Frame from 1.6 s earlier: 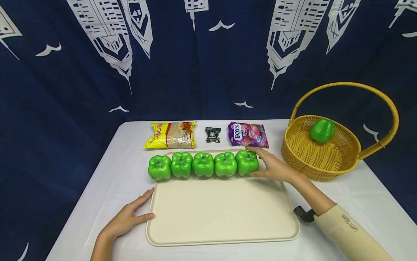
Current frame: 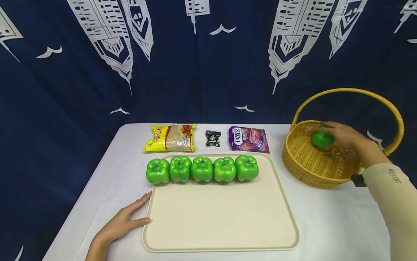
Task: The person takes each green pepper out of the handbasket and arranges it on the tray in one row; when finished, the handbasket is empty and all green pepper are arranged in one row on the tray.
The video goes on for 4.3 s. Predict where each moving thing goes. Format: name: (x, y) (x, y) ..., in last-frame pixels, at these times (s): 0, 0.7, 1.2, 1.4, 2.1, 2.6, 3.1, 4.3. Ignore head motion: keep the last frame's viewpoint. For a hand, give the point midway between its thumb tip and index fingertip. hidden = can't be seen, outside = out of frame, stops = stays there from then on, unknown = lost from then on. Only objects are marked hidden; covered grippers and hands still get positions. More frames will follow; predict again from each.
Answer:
green bell pepper: (323, 138) (324, 140) (324, 139) (324, 137) (316, 142) (301, 148) (279, 162) (269, 168)
right hand: (325, 140) (326, 141) (326, 139) (327, 137) (327, 146) (309, 151) (286, 163) (273, 166)

